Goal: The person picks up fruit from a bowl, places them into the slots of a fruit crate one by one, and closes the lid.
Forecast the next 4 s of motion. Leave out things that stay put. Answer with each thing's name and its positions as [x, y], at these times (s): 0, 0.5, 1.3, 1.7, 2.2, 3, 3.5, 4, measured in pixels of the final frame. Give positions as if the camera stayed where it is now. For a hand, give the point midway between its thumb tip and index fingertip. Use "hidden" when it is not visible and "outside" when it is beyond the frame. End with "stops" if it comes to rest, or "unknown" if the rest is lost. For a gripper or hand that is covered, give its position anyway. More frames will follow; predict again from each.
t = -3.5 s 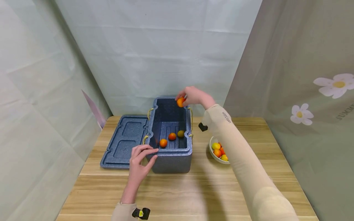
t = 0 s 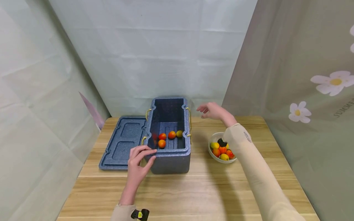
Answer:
yellow lemon: [215, 145] [215, 145] [215, 145] [215, 145] [214, 147] [217, 139] [214, 126] [204, 109]
right hand: [193, 114] [203, 127] [208, 144] [208, 147] [208, 148] [211, 141] [207, 128] [197, 111]

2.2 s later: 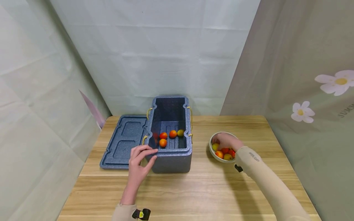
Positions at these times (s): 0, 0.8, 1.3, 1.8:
yellow lemon: [216, 147] [218, 139] [216, 126] [205, 109]
right hand: [210, 147] [212, 140] [208, 127] [198, 110]

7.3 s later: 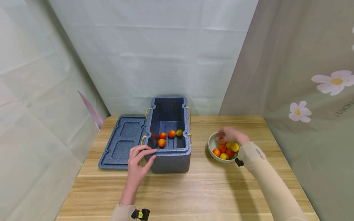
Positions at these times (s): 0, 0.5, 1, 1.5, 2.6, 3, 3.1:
orange peach: [222, 141] [219, 143] [217, 145] [216, 144] [218, 128] [212, 115] [209, 111]
right hand: [212, 140] [211, 145] [211, 146] [210, 146] [211, 130] [205, 116] [203, 113]

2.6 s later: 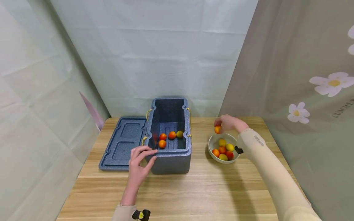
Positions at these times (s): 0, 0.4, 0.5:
orange peach: [218, 129] [212, 116] [209, 112]
right hand: [211, 131] [205, 117] [203, 114]

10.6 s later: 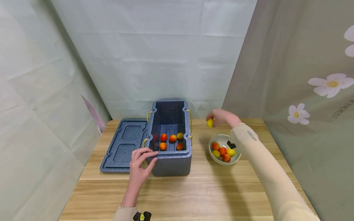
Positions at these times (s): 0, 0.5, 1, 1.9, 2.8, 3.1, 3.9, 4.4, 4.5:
yellow lemon: [211, 123] [198, 162] [200, 173] [202, 193] [203, 185] [202, 184] [202, 180] [203, 172] [203, 170]
right hand: [204, 125] [195, 132] unknown

